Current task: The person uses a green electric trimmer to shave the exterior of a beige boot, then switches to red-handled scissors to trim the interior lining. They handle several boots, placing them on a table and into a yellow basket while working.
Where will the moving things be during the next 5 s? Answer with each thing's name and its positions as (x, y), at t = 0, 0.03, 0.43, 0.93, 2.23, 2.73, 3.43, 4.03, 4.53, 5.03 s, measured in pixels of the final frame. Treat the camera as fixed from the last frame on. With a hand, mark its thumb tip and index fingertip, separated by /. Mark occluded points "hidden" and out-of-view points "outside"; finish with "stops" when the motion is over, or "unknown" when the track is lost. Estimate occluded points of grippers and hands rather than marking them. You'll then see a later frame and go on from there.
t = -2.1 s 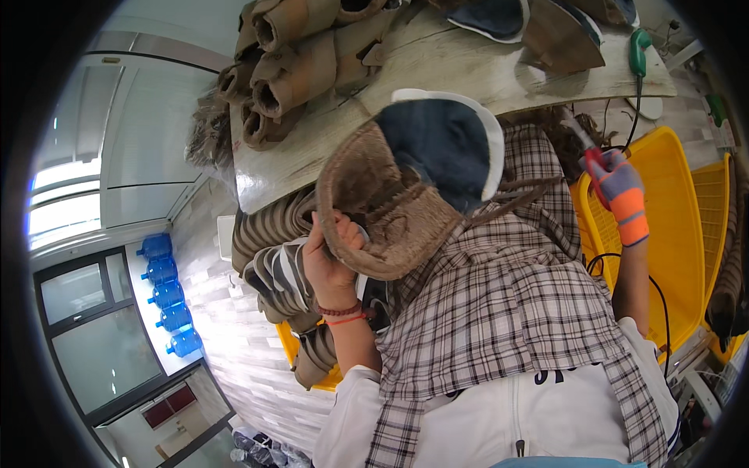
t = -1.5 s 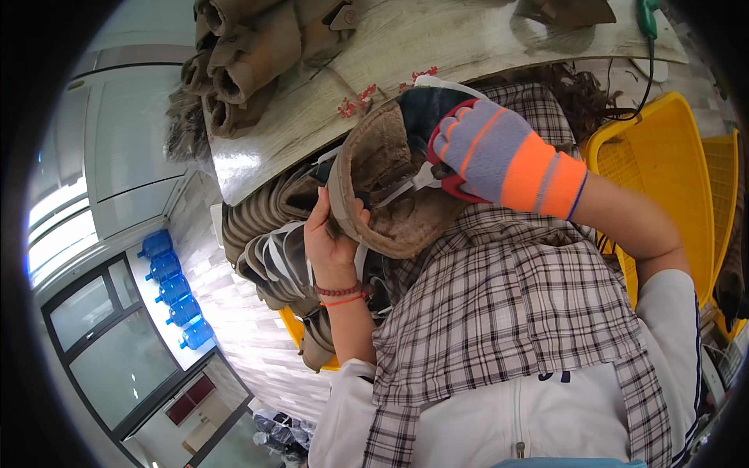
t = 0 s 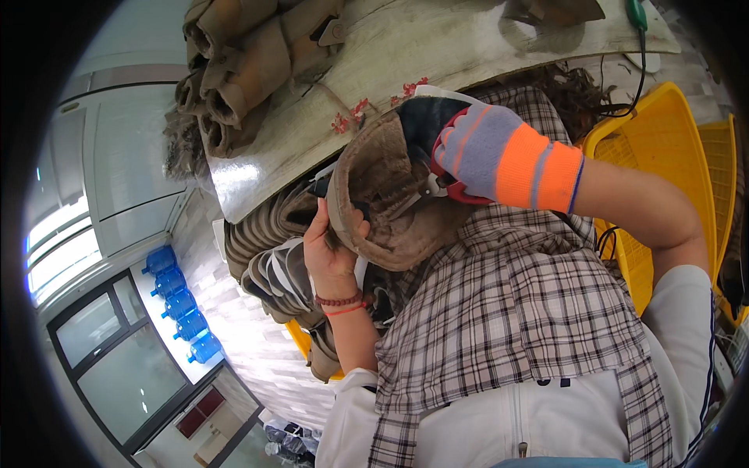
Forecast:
red-handled scissors: (438, 184) (437, 181) (421, 136) (440, 126) (417, 103) (449, 37) (456, 140) (450, 161) (455, 161) outside
beige fur-lined boot upper: (392, 187) (391, 186) (402, 182) (411, 174) (356, 155) (341, 174) (335, 192) (338, 193) (344, 190) (304, 132)
beige fur-lined boot upper: (556, 11) (556, 11) (556, 11) (556, 11) (443, 84) (422, 142) (424, 173) (425, 178) (428, 178) (396, 79)
left hand: (325, 201)/(336, 202) (326, 201)/(337, 202) (331, 200)/(343, 197) (327, 192)/(344, 192) (305, 157)/(339, 124) (294, 168)/(331, 175) (291, 196)/(333, 186) (297, 189)/(338, 191) (307, 192)/(339, 165) (273, 189)/(282, 148)
right hand: (466, 168)/(463, 153) (468, 168)/(464, 151) (450, 131)/(443, 100) (466, 128)/(461, 100) (404, 166)/(394, 124) (429, 53)/(435, 65) (495, 153)/(490, 129) (486, 151)/(484, 138) (479, 159)/(480, 135) outside

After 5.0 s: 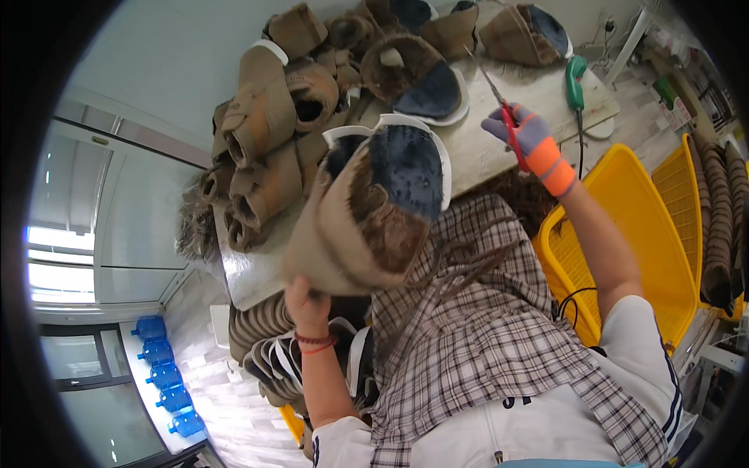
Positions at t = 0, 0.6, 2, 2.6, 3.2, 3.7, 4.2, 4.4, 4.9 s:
red-handled scissors: (506, 111) (472, 32) (472, 269) (455, 251) (449, 251) (447, 253) (466, 268) (457, 260) (462, 272)
beige fur-lined boot upper: (322, 240) (363, 202) (397, 143) stops
beige fur-lined boot upper: (386, 205) (417, 170) (446, 132) stops
beige fur-lined boot upper: (412, 77) (434, 69) (423, 294) (426, 295) (431, 297) (431, 296) (431, 297) (431, 294) (428, 300)
left hand: (295, 280)/(301, 249) (351, 218)/(351, 197) (384, 324)/(383, 307) (380, 324)/(391, 296) (381, 323)/(393, 304) (384, 316)/(390, 306) (381, 317)/(392, 303) (380, 315)/(392, 302) (378, 325)/(389, 301)
right hand: (484, 120)/(490, 118) (477, 41)/(485, 37) (491, 277)/(487, 257) (476, 251)/(467, 231) (465, 247)/(458, 229) (465, 249)/(459, 232) (484, 270)/(477, 254) (467, 264)/(469, 248) (479, 269)/(480, 259)

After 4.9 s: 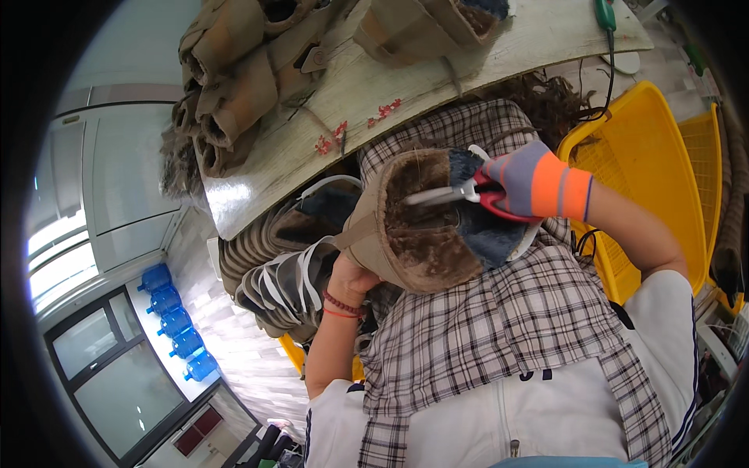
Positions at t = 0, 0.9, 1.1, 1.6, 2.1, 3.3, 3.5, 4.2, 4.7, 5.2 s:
red-handled scissors: (472, 190) (486, 167) (478, 167) (509, 130) (496, 166) (438, 186) (442, 183) (579, 73) outside (562, 21)
beige fur-lined boot upper: (389, 32) (389, 32) (389, 32) (389, 32) (389, 32) (389, 32) (389, 32) (389, 32) (392, 18) (398, 12)
beige fur-lined boot upper: (456, 20) (456, 20) (456, 20) (456, 20) (456, 20) (456, 20) (456, 20) (456, 20) outside (450, 1)
beige fur-lined boot upper: (431, 220) (426, 212) (428, 212) (434, 211) (433, 215) (399, 195) (401, 193) (532, 78) (472, 11) (508, 4)
left hand: (372, 251)/(385, 220) (360, 224)/(380, 218) (368, 239)/(385, 217) (372, 245)/(389, 218) (370, 246)/(386, 218) (343, 208)/(350, 191) (346, 210)/(351, 194) (393, 93)/(395, 85) (368, 7)/(395, 4) (224, 70)/(186, 81)
right hand: (493, 188)/(495, 176) (508, 172)/(503, 153) (495, 171)/(493, 153) (503, 154)/(504, 143) (494, 168)/(495, 159) (464, 186)/(467, 165) (470, 181)/(473, 160) (535, 101)/(547, 65) (471, 2)/outside (547, 18)/(530, 12)

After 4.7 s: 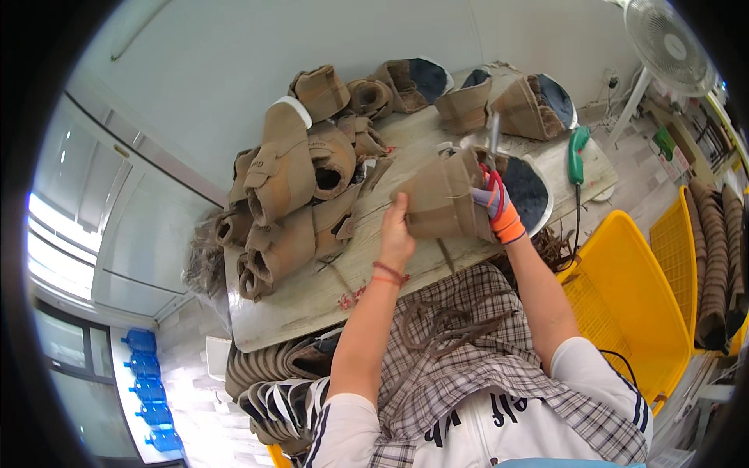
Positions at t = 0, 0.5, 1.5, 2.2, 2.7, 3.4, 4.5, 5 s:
red-handled scissors: (491, 170) (533, 194) (407, 308) (401, 332) (401, 331) (405, 330) (444, 329) (478, 315)
beige fur-lined boot upper: (451, 175) (449, 194) stops
beige fur-lined boot upper: (468, 197) (493, 190) (496, 197) stops
beige fur-lined boot upper: (281, 161) (281, 161) (380, 326) (378, 327) (383, 328) (389, 329) (390, 349) (449, 321)
left hand: (396, 193)/(414, 189) (284, 214)/(253, 210) (316, 366)/(326, 353) (323, 365)/(329, 350) (332, 364)/(335, 347) (335, 363)/(339, 349) (333, 370)/(335, 348) (400, 331)/(407, 307)
right hand: (468, 188)/(471, 168) (521, 196)/(510, 190) (425, 313)/(423, 293) (420, 323)/(415, 304) (420, 328)/(420, 306) (424, 318)/(420, 304) (453, 353)/(463, 318) (459, 366)/(462, 319)

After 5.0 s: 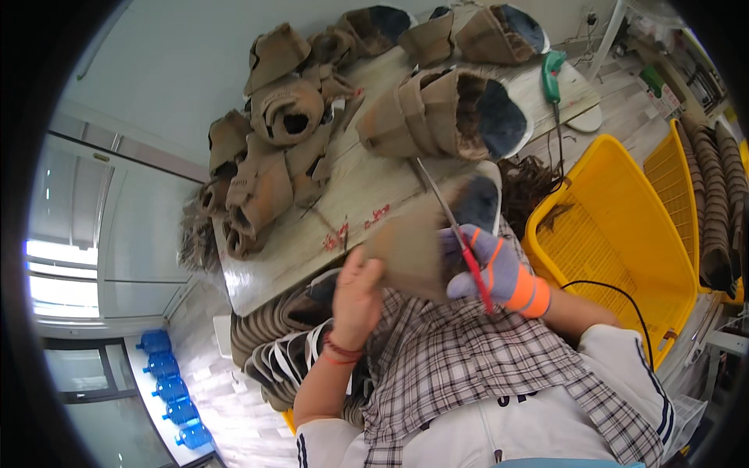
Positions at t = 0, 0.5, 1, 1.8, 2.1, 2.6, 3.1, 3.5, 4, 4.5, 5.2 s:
red-handled scissors: (459, 234) (513, 89) (492, 91) (505, 171) (458, 191) (402, 268) (396, 269) (397, 275) (400, 274) (410, 282) (455, 227)
beige fur-lined boot upper: (384, 126) (390, 120) (389, 117) (390, 149) stops
beige fur-lined boot upper: (415, 117) (425, 115) (429, 105) (424, 139) stops
beige fur-lined boot upper: (470, 115) (457, 113) (457, 100) (444, 136) stops
beige fur-lined boot upper: (427, 243) (509, 113) (489, 92) (493, 106) stops
beige fur-lined boot upper: (259, 190) (259, 190) (259, 190) (173, 209) (276, 240) (362, 276) (372, 297) (371, 283) (378, 283) (378, 282) (404, 260)
left hand: (377, 260)/(384, 236) (361, 119)/(374, 118) (387, 120)/(381, 131) (153, 283)/(156, 264) (225, 310)/(232, 288) (304, 309)/(313, 299) (312, 319)/(320, 303) (317, 310)/(324, 299) (322, 309)/(327, 299) (321, 308)/(326, 301) (335, 276)/(350, 272)
right hand: (443, 292)/(443, 241) (490, 105)/(500, 95) (490, 90)/(482, 87) (490, 187)/(488, 171) (456, 214)/(453, 191) (424, 267)/(416, 243) (413, 270)/(413, 252) (413, 275)/(413, 256) (420, 273)/(420, 255) (424, 287)/(426, 267) (441, 259)/(449, 230)

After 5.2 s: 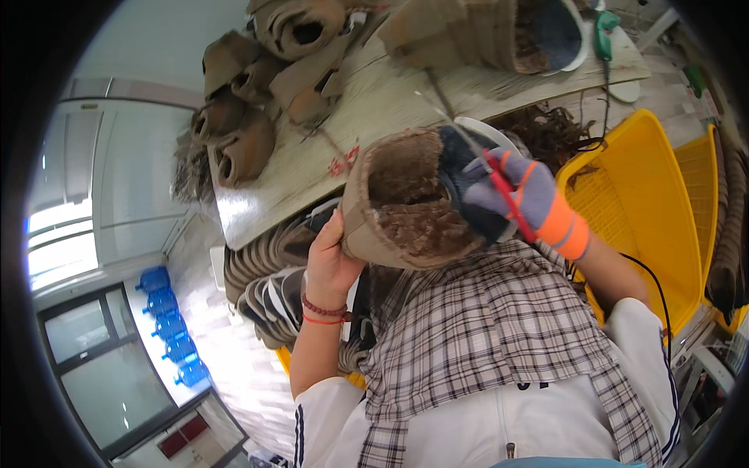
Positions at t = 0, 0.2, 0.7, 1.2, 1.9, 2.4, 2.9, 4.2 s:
red-handled scissors: (488, 164) (528, 153) (627, 102) (559, 5) (582, 73) (583, 101) (436, 178) (434, 183)
beige fur-lined boot upper: (486, 32) (486, 32) (486, 32) (473, 21) (478, 26) stops
beige fur-lined boot upper: (538, 35) (538, 35) (538, 35) (499, 24) (508, 29) stops
beige fur-lined boot upper: (421, 197) (465, 168) (589, 111) (539, 31) (555, 41) stops
beige fur-lined boot upper: (245, 150) (245, 150) (245, 150) (245, 150) (245, 150) (210, 178) (380, 172) (397, 177)
left hand: (335, 210)/(354, 206) (367, 168)/(394, 153) (427, 79)/(427, 77) (395, 19)/(416, 18) (263, 131)/(248, 128) (174, 256)/(179, 236) (294, 235)/(307, 217) (319, 225)/(332, 205)
right hand: (468, 200)/(479, 166) (504, 166)/(512, 146) (582, 105)/(596, 87) (539, 13)/(540, 7) (584, 65)/(572, 62) (583, 114)/(564, 102) (466, 184)/(463, 151) (459, 185)/(457, 157)

